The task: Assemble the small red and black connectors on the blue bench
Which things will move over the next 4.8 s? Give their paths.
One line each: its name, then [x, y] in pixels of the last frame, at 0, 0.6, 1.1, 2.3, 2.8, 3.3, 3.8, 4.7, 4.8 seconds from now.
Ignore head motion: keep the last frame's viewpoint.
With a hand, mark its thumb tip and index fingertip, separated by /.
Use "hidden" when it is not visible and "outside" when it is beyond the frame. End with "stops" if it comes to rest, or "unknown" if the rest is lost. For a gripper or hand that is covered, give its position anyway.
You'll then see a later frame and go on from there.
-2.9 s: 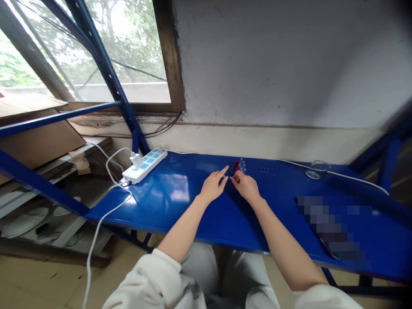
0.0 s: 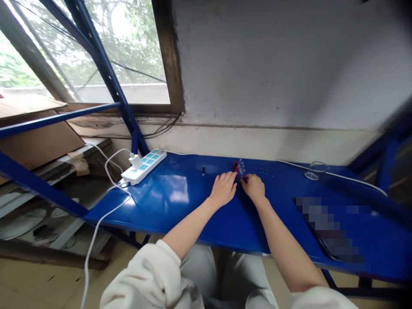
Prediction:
small red connector: [235, 174] [235, 174] [233, 172] [236, 178] [229, 177] [211, 172] stops
left hand: [236, 184]/[238, 173] [233, 176]/[236, 175] [232, 173]/[232, 172] [237, 179]/[238, 178] [203, 172]/[206, 171] [190, 170]/[195, 171] [189, 170]/[193, 171] [224, 172]/[227, 172] [231, 173]/[234, 167]
right hand: [243, 180]/[245, 179] [242, 178]/[243, 178] [239, 179]/[239, 180] [237, 182]/[235, 181] [226, 180]/[229, 181] [211, 175]/[211, 175] [208, 176]/[210, 175] [240, 175]/[242, 175] [243, 175]/[245, 174]

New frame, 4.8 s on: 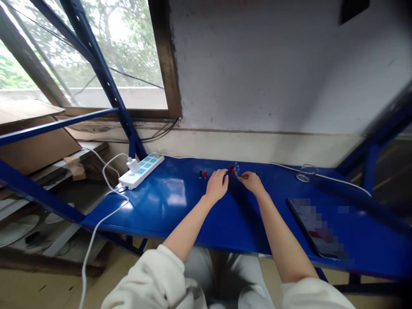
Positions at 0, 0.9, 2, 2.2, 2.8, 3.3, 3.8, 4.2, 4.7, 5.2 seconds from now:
small red connector: [231, 173] [230, 175] [225, 175] [224, 177] [226, 181] [218, 177] [212, 174] stops
left hand: [227, 176]/[230, 171] [229, 176]/[231, 176] [223, 177]/[222, 176] [221, 176]/[221, 174] [225, 180]/[225, 177] [183, 169]/[186, 168] [186, 170]/[189, 170] [231, 181]/[235, 172] [230, 175]/[233, 168] [228, 179]/[230, 178]
right hand: [239, 178]/[240, 177] [236, 176]/[238, 175] [232, 180]/[232, 181] [230, 180]/[229, 182] [225, 182]/[224, 182] [216, 181]/[217, 181] [211, 181]/[213, 179] [239, 177]/[238, 176] [235, 179]/[235, 175] [233, 178]/[233, 173]

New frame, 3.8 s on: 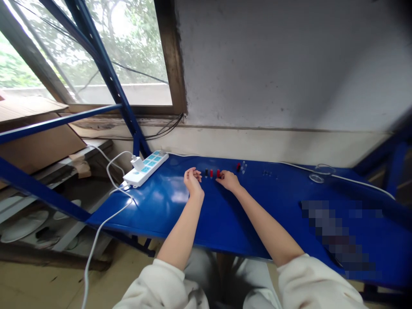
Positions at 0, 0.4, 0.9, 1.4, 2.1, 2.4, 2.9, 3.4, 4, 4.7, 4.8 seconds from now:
small black connector: [238, 169] [237, 171] [237, 173] [236, 176] [222, 175] [222, 175] [221, 173] [231, 176] [229, 178] [225, 173] [224, 173]
clear connector sleeve: hidden hidden hidden hidden [238, 167] [237, 169] [235, 169] [234, 174] [230, 177] hidden hidden
left hand: [192, 169]/[194, 169] [240, 181]/[244, 172] [238, 174]/[241, 166] [236, 179]/[238, 177] [224, 174]/[223, 174] [224, 174]/[222, 173] [222, 173]/[221, 172] [229, 174]/[225, 174] [226, 173]/[225, 169] [203, 165]/[206, 167] [203, 165]/[206, 167]
right hand: [217, 180]/[219, 178] [247, 176]/[246, 175] [243, 178]/[242, 174] [240, 178]/[240, 172] [243, 168]/[242, 168] [243, 168]/[243, 169] [243, 167]/[243, 170] [238, 170]/[239, 172] [230, 180]/[228, 178] [224, 178]/[224, 177] [224, 178]/[224, 176]

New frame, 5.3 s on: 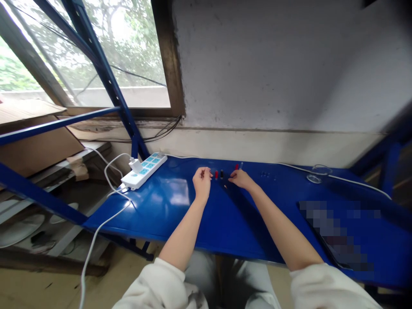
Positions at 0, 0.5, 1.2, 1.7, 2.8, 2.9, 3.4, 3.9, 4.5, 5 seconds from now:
small red connector: [237, 167] [237, 167] [235, 176] [229, 177] [229, 181] [231, 181] [232, 177] [229, 176] stops
left hand: [208, 169]/[211, 171] [232, 187]/[234, 189] [232, 184]/[234, 171] [225, 179]/[226, 175] [231, 182]/[231, 181] [231, 182]/[231, 179] [221, 176]/[224, 177] [216, 174]/[220, 176] [229, 186]/[228, 189] [229, 186]/[228, 189]
right hand: [229, 180]/[230, 178] [235, 171]/[241, 170] [235, 180]/[235, 181] [234, 182]/[233, 183] [234, 183]/[231, 177] [234, 183]/[231, 180] [231, 181]/[231, 181] [228, 181]/[229, 180] [234, 184]/[234, 181] [234, 184]/[233, 181]

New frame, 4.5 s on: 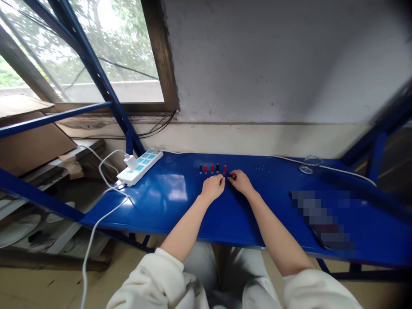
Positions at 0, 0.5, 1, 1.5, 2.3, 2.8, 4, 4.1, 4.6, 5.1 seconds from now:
small red connector: [225, 169] [225, 169] [225, 169] [225, 169] [224, 171] [226, 171] [222, 173] [222, 174] [227, 173] [240, 166]
left hand: [224, 179]/[224, 182] [224, 179]/[223, 182] [222, 178]/[221, 181] [221, 177]/[221, 180] [222, 173]/[223, 166] [222, 172]/[223, 169] [220, 168]/[221, 170] [222, 169]/[222, 171] [225, 172]/[228, 171] [228, 177]/[230, 182]
right hand: [230, 177]/[229, 175] [230, 178]/[229, 175] [229, 177]/[229, 175] [224, 174]/[226, 172] [227, 174]/[225, 173] [236, 166]/[230, 168] [224, 172]/[225, 173] [225, 172]/[225, 174] [225, 179]/[229, 179] [237, 167]/[239, 169]

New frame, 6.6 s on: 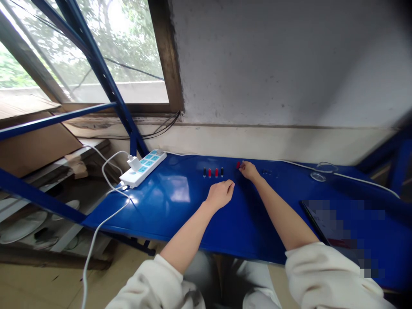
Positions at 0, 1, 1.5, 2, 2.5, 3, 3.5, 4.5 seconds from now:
small black connector: [222, 172] [223, 170] [229, 176] [228, 177] [223, 176] [220, 177] [221, 178] [227, 180]
left hand: [234, 185]/[235, 186] [225, 177]/[224, 167] [227, 176]/[229, 174] [226, 175]/[226, 175] [222, 173]/[225, 182] [220, 172]/[222, 178] [220, 172]/[221, 176] [227, 176]/[227, 177]
right hand: [240, 169]/[240, 168] [238, 181]/[239, 183] [235, 172]/[236, 185] [237, 171]/[237, 182] [236, 172]/[237, 183] [233, 176]/[232, 175] [232, 175]/[232, 181] [227, 184]/[230, 186]

